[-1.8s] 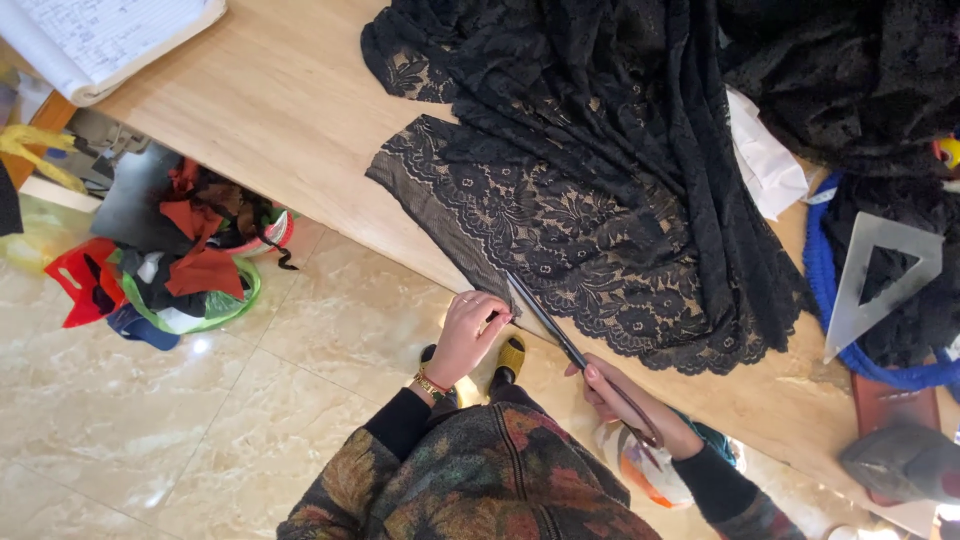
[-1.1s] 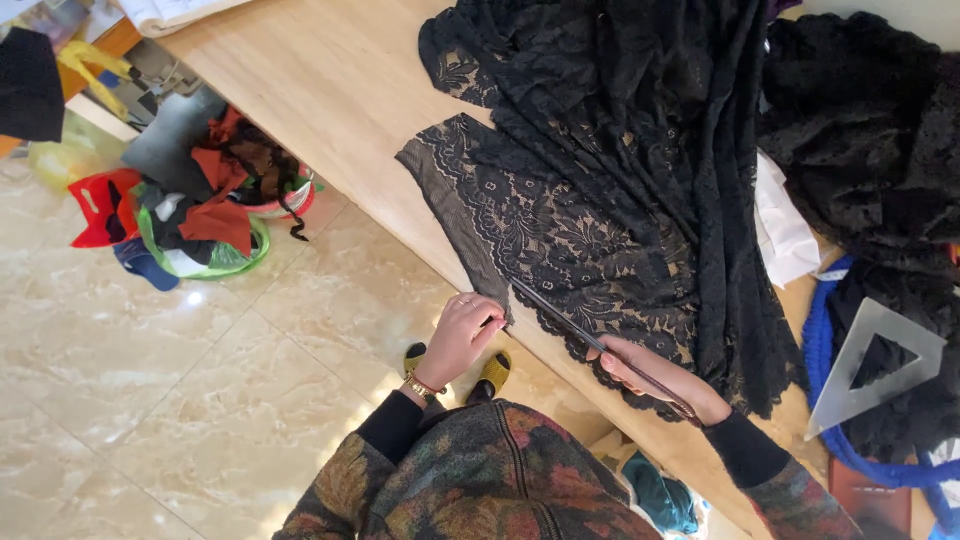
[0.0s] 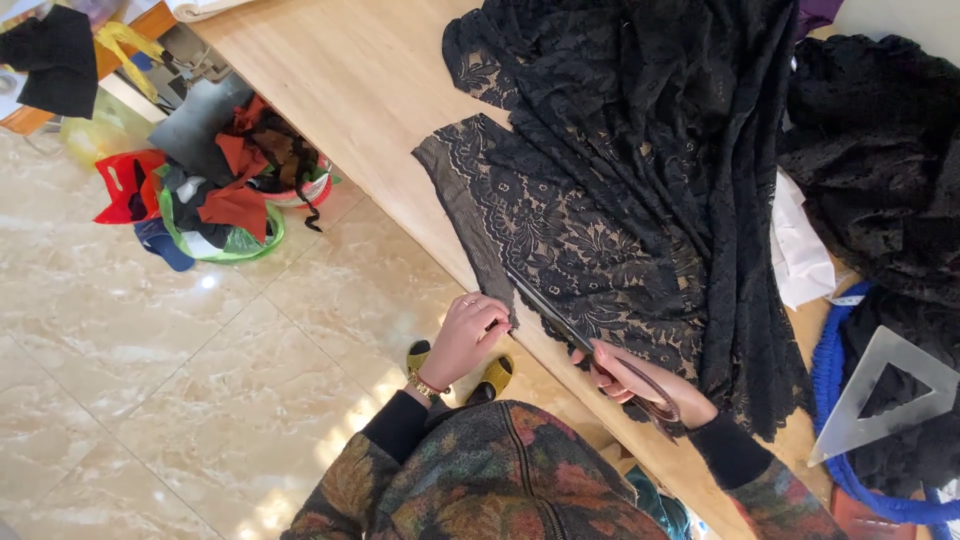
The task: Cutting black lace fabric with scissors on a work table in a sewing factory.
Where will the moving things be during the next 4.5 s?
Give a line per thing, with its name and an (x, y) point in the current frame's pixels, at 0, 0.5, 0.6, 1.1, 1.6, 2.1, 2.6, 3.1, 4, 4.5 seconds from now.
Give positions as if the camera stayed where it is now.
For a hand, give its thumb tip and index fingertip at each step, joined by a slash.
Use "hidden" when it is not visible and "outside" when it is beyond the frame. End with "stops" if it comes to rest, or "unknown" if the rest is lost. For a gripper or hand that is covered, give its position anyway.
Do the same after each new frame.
large tailor's scissors with dark red handles: (591, 353) (564, 363) (558, 364) (532, 363) (518, 365) (520, 359) (554, 342) (583, 315) (570, 311) (558, 320)
narrow strip of black mesh: (471, 229) (468, 229) (466, 228) (466, 225) (464, 225) (464, 227) (462, 215) (457, 210) stops
left hand: (509, 328)/(502, 329) (504, 323)/(504, 326) (503, 324)/(503, 326) (499, 329)/(499, 329) (494, 334)/(494, 334) (495, 337)/(490, 335) (484, 312)/(488, 291) stops
right hand: (593, 340)/(585, 370) (569, 360)/(537, 376) (564, 362)/(530, 379) (540, 358)/(507, 372) (529, 363)/(493, 373) (533, 354)/(499, 370) (554, 337)/(543, 368) (577, 312)/(568, 327) (572, 308)/(561, 330) (563, 309)/(547, 337)

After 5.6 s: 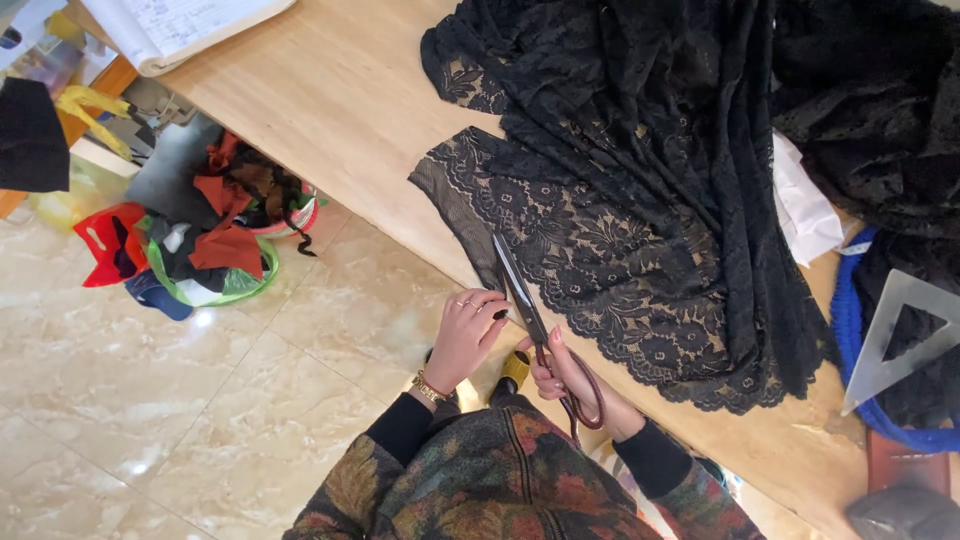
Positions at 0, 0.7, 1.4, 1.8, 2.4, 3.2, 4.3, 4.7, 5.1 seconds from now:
large tailor's scissors with dark red handles: (543, 341) (540, 344) (545, 340) (577, 318) (592, 277) (593, 268) (546, 303) (530, 304) (516, 312)
left hand: (506, 320)/(512, 307) (482, 279)/(483, 257) (482, 285)/(484, 265) (479, 285)/(479, 264) (475, 281)/(473, 267) stops
right hand: (553, 326)/(518, 347) (552, 332)/(517, 349) (552, 325)/(529, 352) (575, 303)/(576, 346) (593, 270)/(589, 298) (590, 274)/(591, 285) (546, 292)/(541, 322) (529, 294)/(518, 319) (515, 301)/(504, 325)

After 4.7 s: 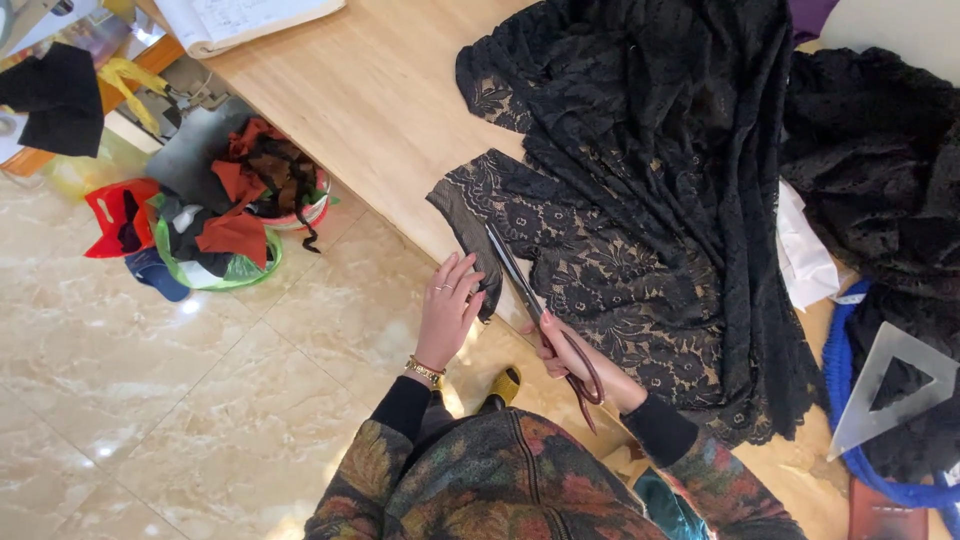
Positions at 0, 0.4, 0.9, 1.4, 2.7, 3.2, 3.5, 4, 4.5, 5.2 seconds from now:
large tailor's scissors with dark red handles: (542, 318) (528, 324) (518, 330) (519, 329) (582, 255) (582, 253) (575, 258) (565, 262) (551, 277) (518, 290)
narrow strip of black mesh: (474, 240) (472, 238) (474, 239) (474, 239) (468, 234) (468, 231) (467, 233) (467, 232) (463, 232) (458, 227)
left hand: (483, 292)/(485, 276) (484, 294)/(485, 277) (485, 297)/(485, 279) (486, 298)/(485, 279) (474, 242)/(470, 218) (473, 243)/(469, 218) (473, 242)/(463, 218) (473, 243)/(463, 219) (471, 244)/(457, 222) (461, 241)/(455, 239)
right hand: (543, 308)/(528, 331) (529, 313)/(514, 336) (526, 315)/(498, 336) (529, 309)/(497, 335) (586, 246)/(581, 278) (581, 253)/(588, 273) (575, 250)/(573, 280) (564, 258)/(564, 285) (558, 255)/(542, 306) (523, 274)/(498, 306)

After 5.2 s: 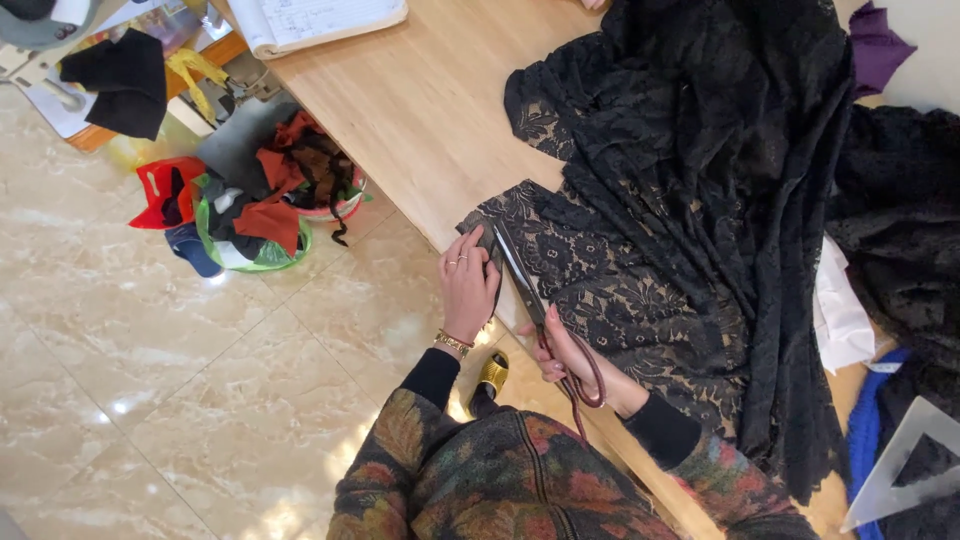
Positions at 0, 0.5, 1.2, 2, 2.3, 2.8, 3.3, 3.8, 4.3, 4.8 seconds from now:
large tailor's scissors with dark red handles: (543, 321) (521, 325) (518, 327) (571, 279) (584, 267) (585, 259) (577, 266) (567, 279) (726, 291) (872, 300)
right hand: (550, 306)/(521, 334) (534, 312)/(504, 337) (544, 312)/(502, 336) (573, 274)/(568, 301) (575, 271)/(586, 287) (583, 269)/(589, 270) (572, 263)/(568, 287) (560, 272)/(564, 298) (700, 319)/(719, 306) (838, 314)/(866, 300)

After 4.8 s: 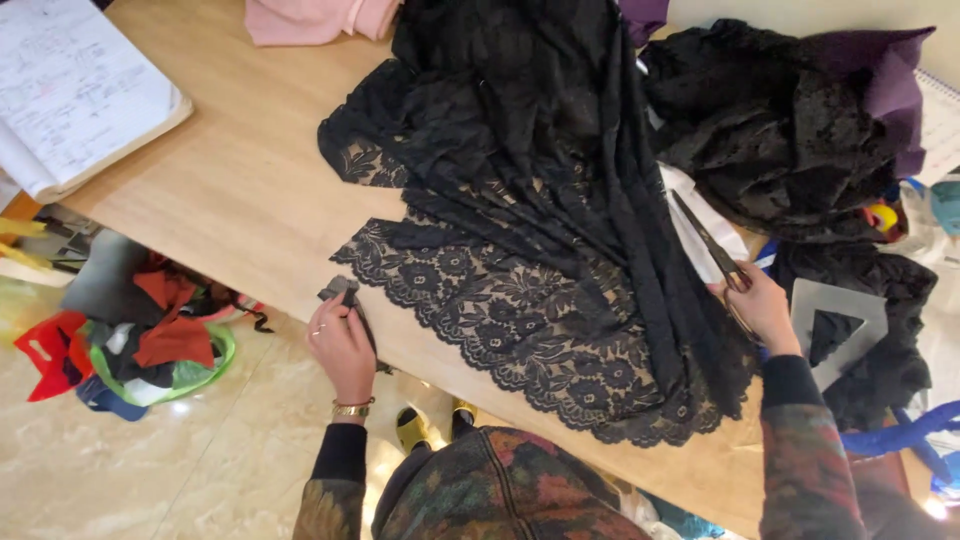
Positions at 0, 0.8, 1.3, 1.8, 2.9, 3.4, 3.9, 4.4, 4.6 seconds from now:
large tailor's scissors with dark red handles: (726, 266) (719, 276) (679, 258) stops
narrow strip of black mesh: (353, 305) (341, 305) (232, 278) (245, 309) hidden hidden hidden hidden hidden
left hand: (350, 313)/(354, 316) (321, 292)/(324, 293) (39, 225)/(36, 212) (192, 320)/(208, 314) (187, 276)/(235, 294) (528, 347)/(561, 362) (433, 297)/(456, 309) (610, 442)/(631, 446) (616, 462)/(635, 461)
right hand: (710, 283)/(737, 264) (704, 294)/(720, 273) (309, 392)/(308, 373) (267, 340)/(266, 331) (387, 321)/(387, 310) (468, 346)/(474, 332) (476, 352)/(485, 335) (459, 356)/(467, 337) (478, 362)/(486, 344)

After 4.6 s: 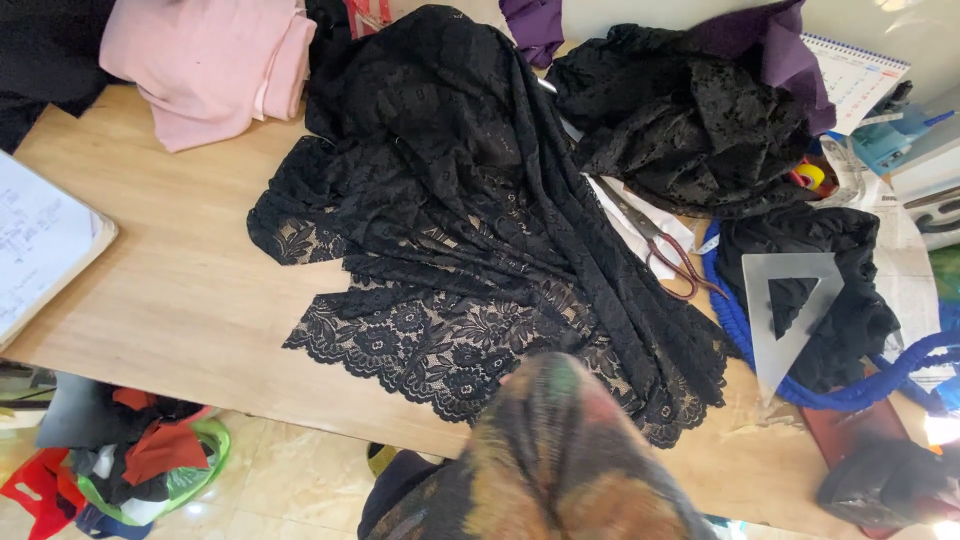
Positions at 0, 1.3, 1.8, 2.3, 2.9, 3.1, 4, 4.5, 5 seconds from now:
black lace fabric with scalloped edge: (473, 218) (439, 210) (427, 210) (431, 209) (424, 206) (425, 206) (396, 218) (381, 213) (400, 207)
left hand: (706, 480)/(717, 462) (379, 346)/(376, 339) (384, 275)/(405, 255) (363, 287)/(385, 268) (358, 280)/(374, 259) (363, 282)/(379, 265) (212, 331)/(222, 316) (285, 338)/(296, 333) (420, 409)/(437, 390)
right hand: (516, 402)/(515, 381) (556, 325)/(579, 308) (441, 348)/(469, 295) (439, 307)/(433, 273) (442, 270)/(424, 280) (443, 264)/(422, 278) (483, 314)/(469, 303) (457, 326)/(456, 304) (573, 350)/(582, 307)

